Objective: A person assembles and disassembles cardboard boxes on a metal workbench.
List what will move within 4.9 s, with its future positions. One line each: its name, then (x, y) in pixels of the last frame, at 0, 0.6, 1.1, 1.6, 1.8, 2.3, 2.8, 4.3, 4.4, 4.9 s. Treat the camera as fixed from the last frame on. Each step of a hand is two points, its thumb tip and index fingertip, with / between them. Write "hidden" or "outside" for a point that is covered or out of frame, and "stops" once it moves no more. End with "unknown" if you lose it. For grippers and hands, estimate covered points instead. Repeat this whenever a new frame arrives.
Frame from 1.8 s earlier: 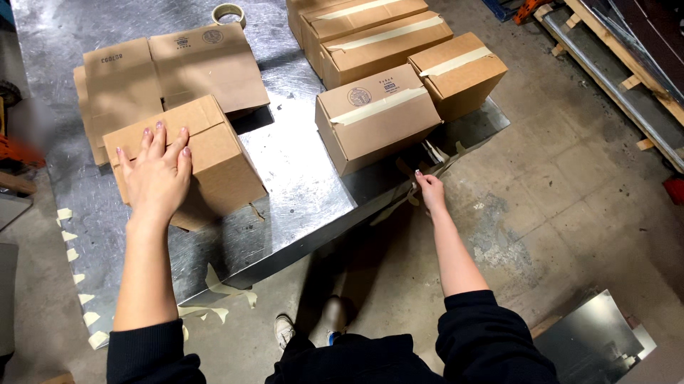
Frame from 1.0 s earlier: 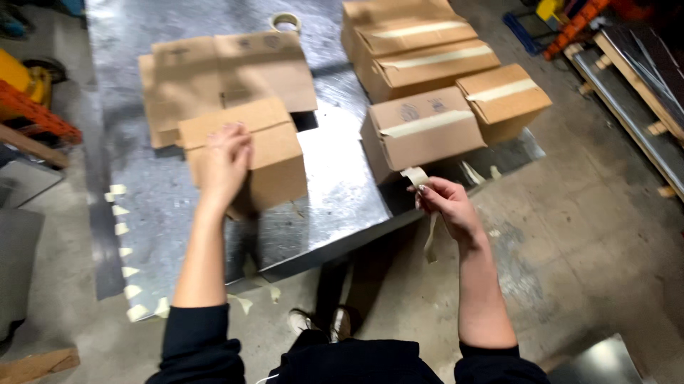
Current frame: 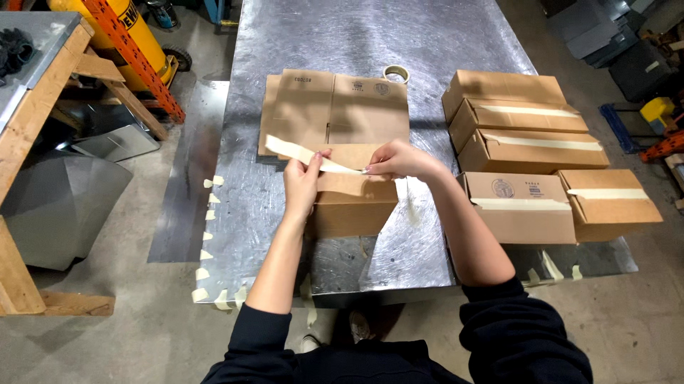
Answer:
strip of masking tape: (337, 167) (345, 168) (347, 170) (340, 167) (343, 169) (339, 171) (344, 172) (347, 219) (345, 234) (344, 242)
left hand: (319, 155)/(323, 151) (321, 164)/(311, 152) (324, 166)/(315, 154) (325, 157)/(325, 139) (340, 164)/(326, 146) (317, 166)/(290, 149) (315, 165)/(300, 155) (292, 188)/(301, 173) (294, 201)/(304, 193) (318, 186)/(303, 182)
right hand: (370, 170)/(371, 172) (364, 170)/(365, 165) (362, 170)/(370, 149) (356, 168)/(356, 137) (347, 168)/(349, 138) (362, 167)/(384, 134) (385, 161)/(381, 155) (394, 196)/(395, 175) (392, 209)/(393, 190) (373, 194)/(389, 188)

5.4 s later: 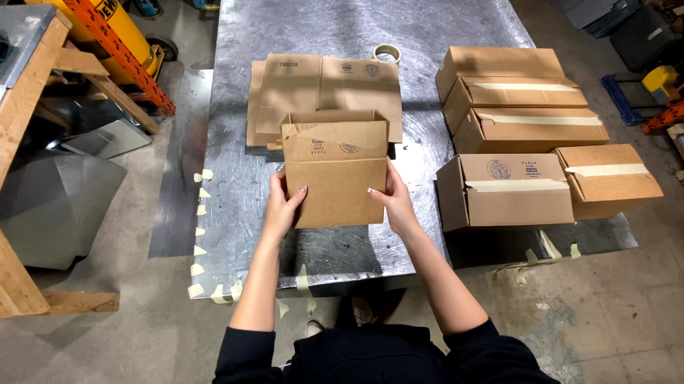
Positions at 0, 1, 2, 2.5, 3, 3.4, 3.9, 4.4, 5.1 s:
small brown cardboard box: (336, 173) (341, 198) (343, 197) (343, 200) (342, 202) (342, 204) (339, 202) (340, 202) (345, 205)
strip of masking tape: (305, 287) (305, 287) (305, 287) (305, 287) (305, 287) (305, 287) (305, 287) (302, 295) (362, 247)
left hand: (305, 188)/(290, 172) (312, 208)/(317, 192) (345, 195)/(348, 179) (338, 202)/(341, 187) (292, 206)/(295, 193) (342, 235)/(341, 214) (296, 292)/(288, 290) (303, 287)/(300, 291) (356, 215)/(342, 184)
right hand: (364, 193)/(385, 155) (374, 217)/(369, 197) (369, 201)/(382, 173) (351, 206)/(354, 188) (363, 196)/(356, 185) (364, 192)/(357, 182) (355, 197)/(359, 187) (355, 196)/(356, 179) (365, 194)/(362, 189)

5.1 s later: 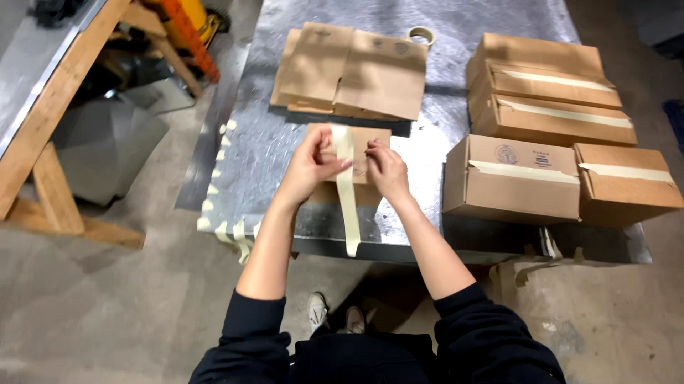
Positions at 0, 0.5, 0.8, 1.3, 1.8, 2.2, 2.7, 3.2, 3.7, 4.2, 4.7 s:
strip of masking tape: (346, 187) (353, 137) (346, 145) (346, 143) (346, 144) (344, 144) (339, 146) (350, 145) (349, 147) stops
left hand: (349, 163)/(340, 132) (344, 133)/(319, 115) (330, 149)/(305, 129) (335, 149)/(315, 122) (336, 152)/(326, 122) (331, 147)/(300, 111) (290, 135)/(274, 114) (349, 151)/(334, 130) (343, 150)/(325, 127) (330, 141)/(308, 126) (325, 147)/(306, 131)
right hand: (368, 158)/(367, 153) (365, 150)/(370, 144) (372, 142)/(371, 146) (363, 148)/(371, 143) (358, 151)/(372, 144) (359, 150)/(380, 137) (370, 152)/(396, 136) (378, 136)/(408, 110) (360, 147)/(386, 124) (369, 149)/(391, 137) (371, 152)/(391, 136)

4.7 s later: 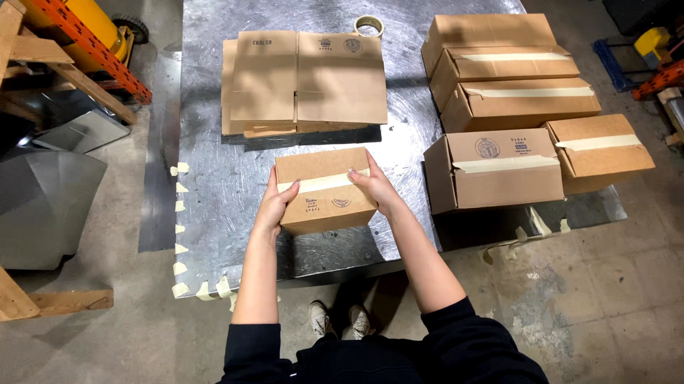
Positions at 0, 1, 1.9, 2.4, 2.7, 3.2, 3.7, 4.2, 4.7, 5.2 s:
small brown cardboard box: (325, 190) (324, 188) (343, 157) outside outside outside stops
strip of masking tape: (324, 182) (324, 181) (347, 150) outside outside outside stops
left hand: (302, 185)/(274, 166) (299, 180)/(273, 165) (310, 184)/(290, 168) (505, 15)/outside outside outside outside (503, 8)/(496, 3) (424, 35)/(423, 32) (290, 55)/(286, 50)
right hand: (350, 175)/(366, 150) (348, 173)/(364, 147) (396, 180)/(405, 138) (576, 16)/outside (583, 9)/outside outside outside (583, 23)/(613, 8) (526, 43)/(554, 29) (393, 59)/(412, 44)

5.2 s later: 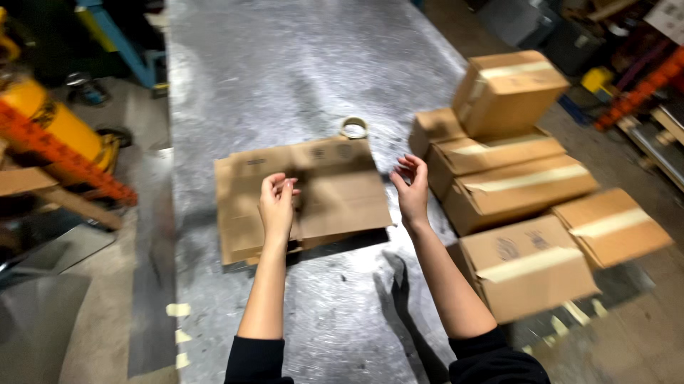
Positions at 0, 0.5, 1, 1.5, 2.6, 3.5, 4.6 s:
larger printed cardboard box: (305, 197) (303, 196) (312, 195) (322, 264) (319, 303) (318, 318) (318, 305)
left hand: (288, 183)/(283, 176) (246, 217)/(230, 213) (236, 217)/(230, 220) (221, 269)/(228, 269) (237, 282)/(241, 252) (261, 377)/(255, 313) (337, 306)/(332, 280)
right hand: (391, 172)/(407, 156) (362, 196)/(386, 181) (377, 194)/(392, 186) (398, 265)/(408, 248) (387, 332)/(366, 311) (421, 339)/(365, 324) (367, 310)/(378, 269)

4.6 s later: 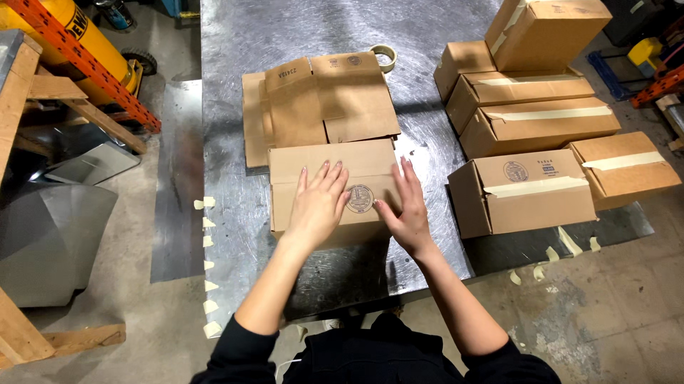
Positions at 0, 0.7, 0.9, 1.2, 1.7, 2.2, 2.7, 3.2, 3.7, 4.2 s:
strip of masking tape: (292, 329) (292, 329) (292, 329) (292, 329) (284, 322) (320, 313) (382, 204) (343, 171) (336, 176) (333, 179)
left hand: (350, 194)/(348, 174) (340, 208)/(343, 188) (302, 249)/(304, 231) (258, 318)/(253, 308) (283, 321)/(271, 323) (328, 303)/(318, 304) (357, 157)/(342, 152) (306, 178)/(315, 159) (313, 173)/(306, 170) (308, 182)/(309, 168)
right hand: (377, 200)/(392, 163) (348, 211)/(353, 179) (350, 230)/(349, 189) (352, 227)/(350, 189) (349, 225)/(349, 187) (350, 225)/(348, 186) (349, 223)/(349, 185) (369, 161)/(377, 187) (355, 172)/(370, 163) (351, 177)/(363, 174)

